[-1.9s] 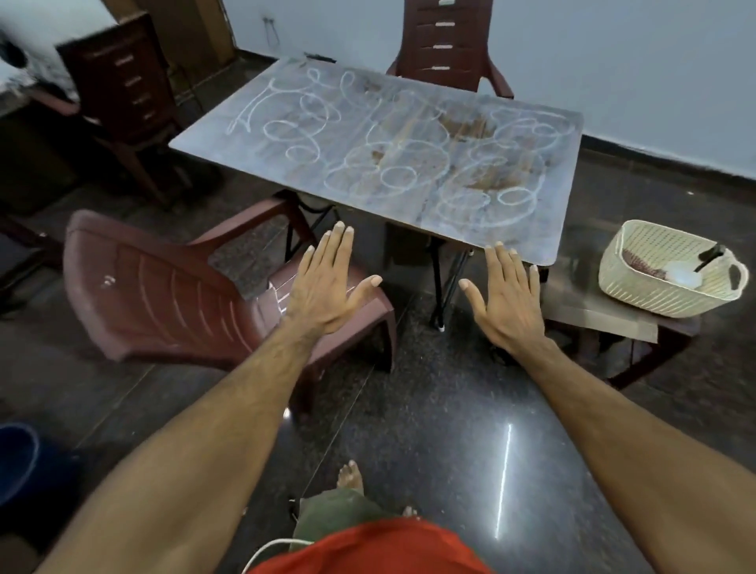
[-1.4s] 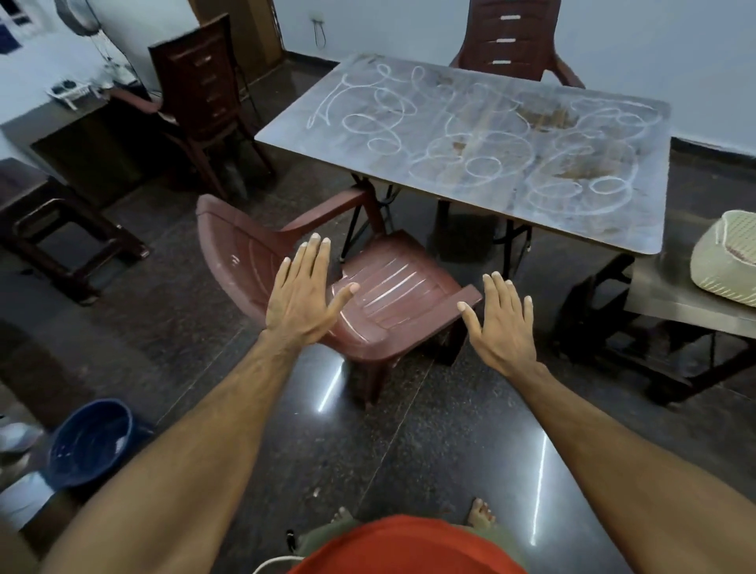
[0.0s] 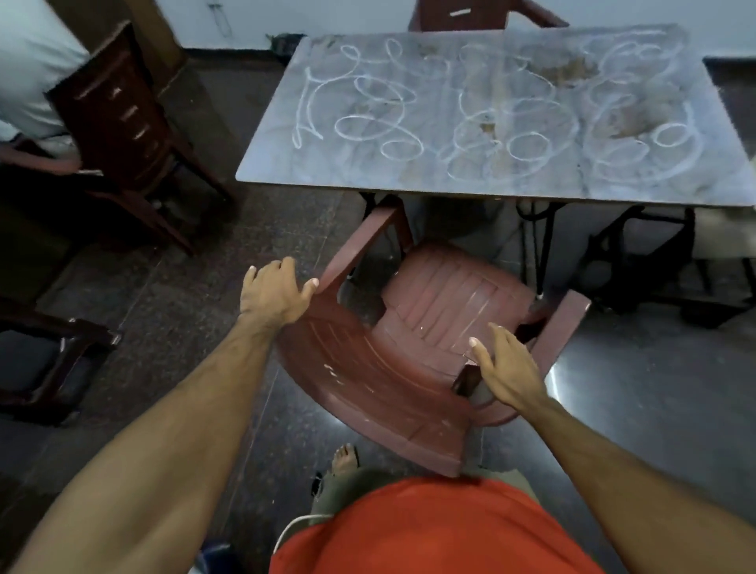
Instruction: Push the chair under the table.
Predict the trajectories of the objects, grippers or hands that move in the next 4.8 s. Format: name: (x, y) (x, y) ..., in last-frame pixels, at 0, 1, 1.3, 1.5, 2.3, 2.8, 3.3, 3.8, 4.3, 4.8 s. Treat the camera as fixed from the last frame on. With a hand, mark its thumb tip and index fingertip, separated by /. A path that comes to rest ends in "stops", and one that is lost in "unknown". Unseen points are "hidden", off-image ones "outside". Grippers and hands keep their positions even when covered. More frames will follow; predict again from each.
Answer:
maroon plastic armchair: (408, 343) (398, 345) (395, 340) (396, 339) (440, 296) (452, 286) (457, 285) (452, 285) stops
left hand: (313, 280)/(289, 268) (300, 312)/(293, 320) (293, 318)/(291, 321) (296, 323)/(295, 326) (356, 305)/(356, 307) (377, 297)/(376, 301) (413, 273)/(392, 264) (371, 292)/(404, 285) (352, 297)/(387, 290) (357, 294)/(392, 283)
right hand: (473, 340)/(490, 327) (449, 415)/(460, 431) (452, 414)/(470, 431) (468, 405)/(491, 423) (540, 322)/(555, 334) (555, 300)/(572, 314) (537, 289)/(552, 290) (548, 349)/(533, 307) (555, 333)/(525, 311) (560, 332)/(534, 325)

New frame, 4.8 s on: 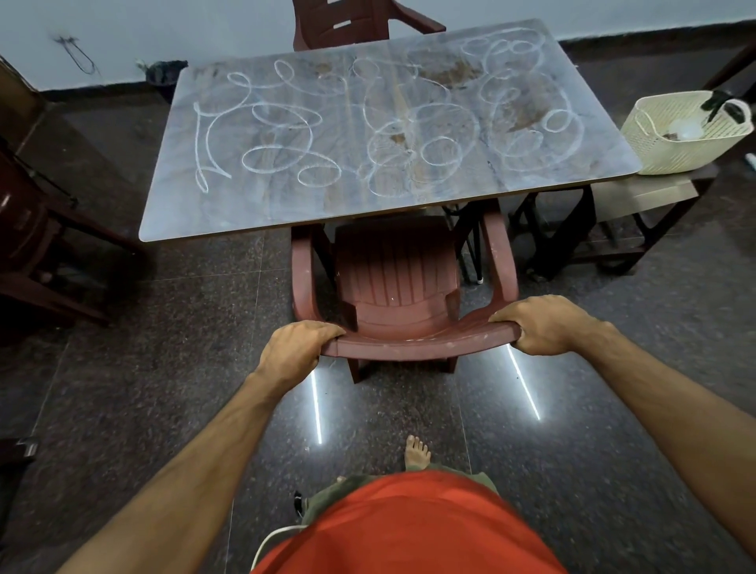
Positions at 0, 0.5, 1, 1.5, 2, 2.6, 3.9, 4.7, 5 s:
maroon plastic armchair: (400, 314) (402, 314) (401, 315) (400, 315) (401, 312) (383, 308) stops
left hand: (310, 345)/(344, 324) (339, 351)/(355, 325) (323, 368)/(345, 351) (329, 361)/(346, 345) (350, 355)/(349, 318) (192, 350)/(175, 316) (92, 206)/(87, 187) (55, 120)/(71, 102) (72, 91)/(88, 76)
right hand: (516, 336)/(491, 334) (507, 335)/(486, 322) (514, 329)/(484, 317) (512, 328)/(482, 314) (459, 356)/(458, 316) (267, 310)/(293, 297) (139, 201)/(165, 188) (107, 128)/(142, 129) (121, 103)/(150, 103)

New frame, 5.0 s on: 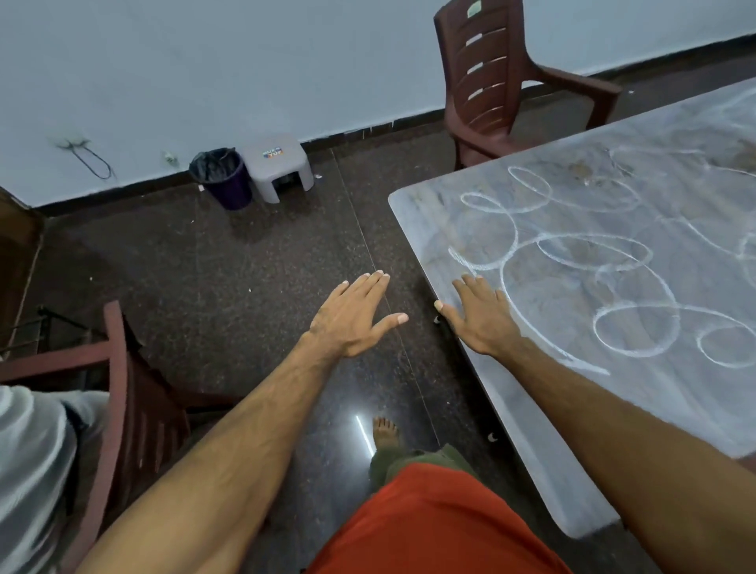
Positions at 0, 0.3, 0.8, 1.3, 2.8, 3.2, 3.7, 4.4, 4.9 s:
left hand: (402, 313)/(384, 271) (372, 239)/(361, 208) (351, 166)/(352, 142) (336, 113)/(348, 95) (394, 0)/outside outside outside outside (517, 9)/(516, 15)
right hand: (441, 302)/(454, 283) (405, 238)/(422, 225) (388, 178)/(410, 173) (375, 132)/(402, 134) (415, 29)/(435, 47) (444, 24)/(450, 54) (466, 41)/(463, 62) (465, 56)/(453, 69) (455, 58)/(445, 73)

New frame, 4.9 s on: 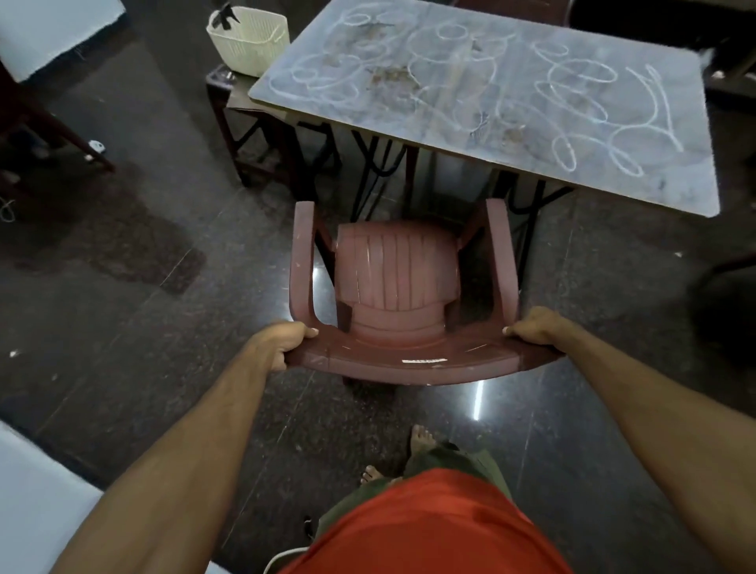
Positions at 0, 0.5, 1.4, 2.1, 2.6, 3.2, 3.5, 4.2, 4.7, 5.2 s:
maroon plastic armchair with a white sticker: (398, 320) (398, 323) (400, 301) (408, 275) (410, 274) (406, 266) (406, 268) (416, 262) stops
left hand: (318, 336)/(319, 339) (334, 333)/(331, 346) (315, 285)/(313, 287) (327, 228)/(324, 233) (328, 236)/(323, 244) (341, 233)/(350, 224) (326, 247)/(351, 237) (323, 251)/(349, 244) (335, 236)/(358, 234) (334, 237)/(354, 236)
right hand: (505, 331)/(526, 331) (491, 323)/(511, 327) (482, 322)/(506, 334) (473, 276)/(496, 295) (472, 276)/(497, 294) (443, 248)/(461, 258) (469, 292)/(453, 272) (495, 283)/(474, 272) (493, 288)/(477, 272) (493, 281)/(481, 268)

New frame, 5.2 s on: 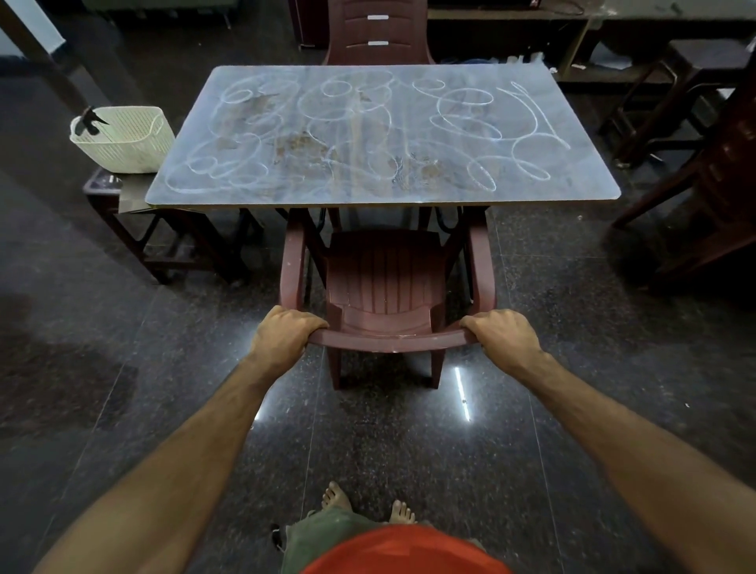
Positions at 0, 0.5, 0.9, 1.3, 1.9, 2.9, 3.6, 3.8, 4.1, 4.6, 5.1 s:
maroon plastic armchair with a white sticker: (386, 312) (385, 313) (385, 315) (385, 317) (389, 315) (393, 319) (397, 316) (395, 318) (393, 322) (403, 287) (403, 287)
left hand: (304, 336)/(325, 327) (305, 338)/(327, 325) (311, 337)/(332, 326) (321, 344)/(334, 328) (316, 335)/(333, 321) (319, 335)/(339, 325) (325, 333)/(342, 323) (326, 334)/(344, 321) (332, 343)/(337, 325) (307, 347)/(293, 312) (204, 339)/(182, 311)
right hand: (481, 330)/(464, 320) (482, 327)/(464, 318) (484, 331)/(468, 324) (479, 339)/(467, 330) (478, 331)/(465, 323) (483, 334)/(471, 329) (488, 325)/(481, 322) (488, 327)/(481, 322) (455, 354)/(464, 326) (364, 354)/(376, 326) (252, 322)/(274, 304)

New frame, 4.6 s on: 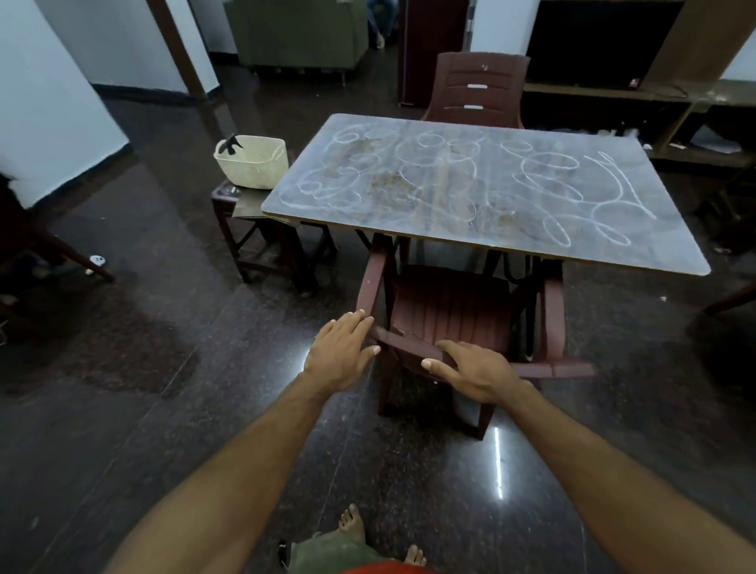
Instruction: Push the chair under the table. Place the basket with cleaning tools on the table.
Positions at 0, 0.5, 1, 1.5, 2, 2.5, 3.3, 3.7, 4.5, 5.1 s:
cream basket with spray bottle and cloth: (252, 161) (252, 161) (252, 161) (252, 161) (252, 161) (252, 161) (252, 161) (256, 154) (253, 156) (223, 144)
left hand: (376, 344)/(369, 313) (295, 319)/(282, 294) (191, 262)/(180, 242) (164, 230)/(155, 216) (166, 188)/(159, 180) (166, 169)/(165, 162) (185, 135)/(185, 139) (218, 135)/(218, 139) (213, 135)/(216, 138) (181, 113)/(182, 121)
right hand: (426, 360)/(438, 341) (336, 312)/(354, 304) (235, 256)/(261, 240) (203, 220)/(224, 211) (188, 178)/(210, 179) (194, 168)/(215, 169) (234, 135)/(246, 141) (272, 139)/(280, 146) (276, 139)/(272, 142) (247, 122)/(245, 131)

